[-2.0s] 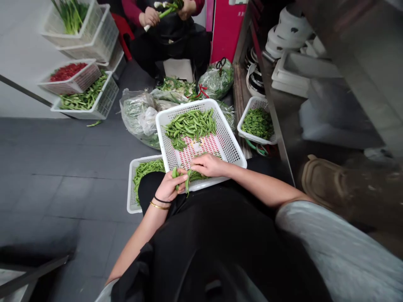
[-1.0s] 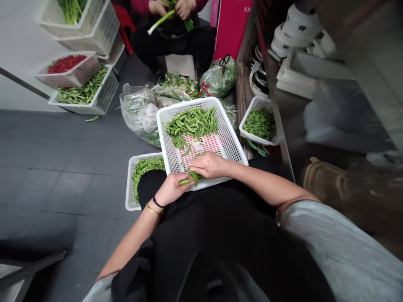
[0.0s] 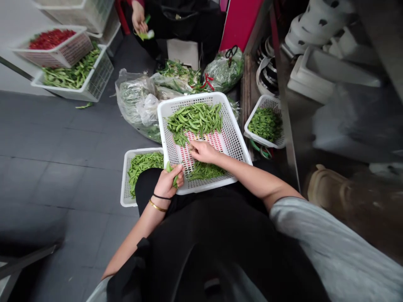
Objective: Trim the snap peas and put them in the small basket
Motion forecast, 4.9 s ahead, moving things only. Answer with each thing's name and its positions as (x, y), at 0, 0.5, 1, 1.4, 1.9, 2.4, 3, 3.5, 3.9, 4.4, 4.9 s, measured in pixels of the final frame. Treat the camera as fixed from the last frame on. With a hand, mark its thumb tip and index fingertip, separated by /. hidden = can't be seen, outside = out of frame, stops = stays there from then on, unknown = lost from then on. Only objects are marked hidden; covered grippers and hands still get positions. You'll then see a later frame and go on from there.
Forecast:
handful of snap peas: (171, 174) (179, 179) (181, 184) (185, 183) (163, 172) (176, 170) (183, 187) (182, 179) (156, 165) (173, 170) (180, 181)
left hand: (183, 166)/(182, 170) (193, 174)/(187, 174) (191, 182)/(194, 179) (199, 186)/(197, 184) (167, 165)/(167, 160) (187, 167)/(183, 166) (193, 188)/(194, 185) (196, 181)/(194, 183) (161, 159)/(159, 156) (184, 163)/(180, 161) (195, 174)/(193, 170)
right hand: (191, 153)/(190, 152) (200, 179)/(201, 182) (216, 158)/(214, 152) (196, 178)/(200, 184) (190, 152)/(193, 146) (192, 169)/(194, 169) (216, 152)/(218, 154) (192, 171)/(195, 176) (191, 157)/(194, 152) (191, 159)/(194, 159) (199, 184)/(202, 185)

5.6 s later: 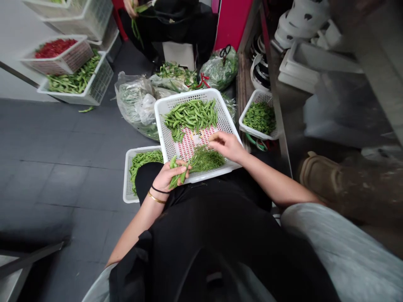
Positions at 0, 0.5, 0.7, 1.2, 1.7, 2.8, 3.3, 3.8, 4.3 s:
handful of snap peas: (177, 174) (174, 168) (150, 159) (162, 166) (169, 174) (172, 168) (176, 169) (149, 160) (167, 159)
left hand: (187, 168)/(190, 168) (188, 167)/(186, 166) (153, 151)/(154, 154) (172, 158)/(170, 158) (177, 163)/(178, 162) (181, 158)/(180, 159) (182, 169)/(181, 163) (158, 150)/(158, 150) (177, 153)/(173, 154)
right hand: (205, 149)/(205, 145) (189, 161)/(190, 166) (194, 164)/(195, 164) (182, 142)/(184, 141) (181, 141)/(182, 139) (202, 147)/(203, 150) (193, 166)/(196, 166) (197, 156)/(198, 151) (189, 154)/(191, 153)

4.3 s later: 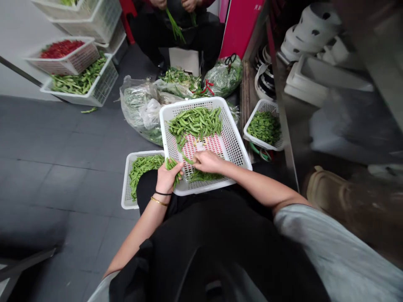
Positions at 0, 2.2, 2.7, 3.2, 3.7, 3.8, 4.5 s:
handful of snap peas: hidden hidden hidden (188, 161) (193, 169) (193, 163) (188, 165)
right hand: (194, 163)/(196, 163) (190, 140)/(193, 140) (187, 143)/(188, 142) (194, 164)/(195, 165) (196, 157)/(196, 159) (198, 155)/(199, 157) (192, 162)/(199, 167)

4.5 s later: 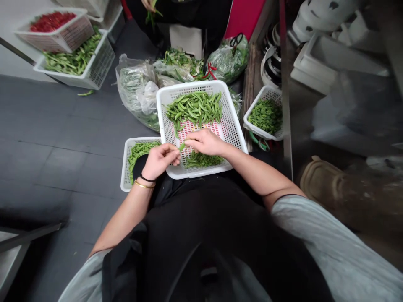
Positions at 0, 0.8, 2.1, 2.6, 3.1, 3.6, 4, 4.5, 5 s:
handful of snap peas: (181, 148) (159, 151) (179, 151) (175, 158) (147, 146) (164, 149) (176, 148) (180, 149) (182, 156)
left hand: (183, 154)/(181, 154) (160, 142)/(160, 147) (180, 147)/(180, 149) (186, 158)/(183, 159) (151, 141)/(149, 146) (163, 149)/(170, 144) (180, 140)/(182, 145) (184, 150)/(178, 155) (186, 148)/(184, 153)
right hand: (185, 144)/(192, 150) (192, 163)/(193, 158) (203, 145)/(204, 149) (191, 153)/(196, 158) (190, 152)/(193, 150) (183, 128)/(183, 130) (187, 149)/(188, 149) (200, 144)/(202, 145) (191, 158)/(194, 161)

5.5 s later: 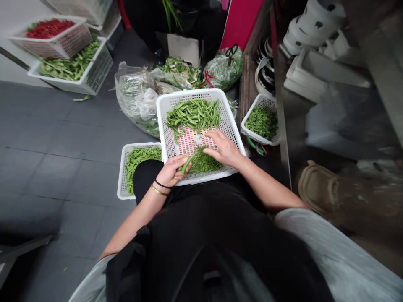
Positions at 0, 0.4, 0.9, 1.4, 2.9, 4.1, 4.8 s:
handful of snap peas: (184, 167) (187, 169) (139, 149) (170, 154) (160, 160) (185, 173) (171, 161)
left hand: (189, 159)/(188, 165) (196, 172)/(194, 171) (136, 139)/(146, 143) (181, 151)/(180, 155) (162, 153)/(164, 154) (196, 170)/(196, 169) (181, 159)/(178, 154)
right hand: (205, 150)/(205, 143) (194, 165)/(199, 171) (191, 153)/(192, 149) (191, 152)/(196, 158) (184, 143)/(187, 138) (195, 158)/(195, 163) (196, 161)/(197, 158)

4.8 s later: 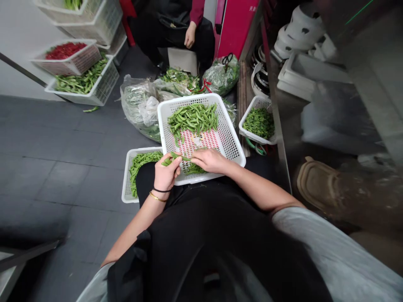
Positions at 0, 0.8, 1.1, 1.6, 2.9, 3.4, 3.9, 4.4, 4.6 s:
handful of snap peas: (170, 160) (156, 158) (158, 159) (173, 166) (166, 163) (155, 163) (168, 168) (164, 163) (168, 165)
left hand: (179, 158)/(177, 154) (154, 150)/(159, 148) (168, 156)/(171, 156) (186, 164)/(184, 165) (179, 162)/(175, 165) (162, 161)/(161, 158) (174, 158)/(176, 159) (175, 157)/(170, 161) (178, 158)/(174, 161)
right hand: (194, 160)/(195, 157) (194, 146)/(191, 143) (188, 140)/(187, 139) (187, 160)/(187, 160) (192, 156)/(195, 161) (178, 146)/(179, 144) (185, 144)/(186, 144) (186, 144)/(186, 143) (180, 146)/(180, 143)

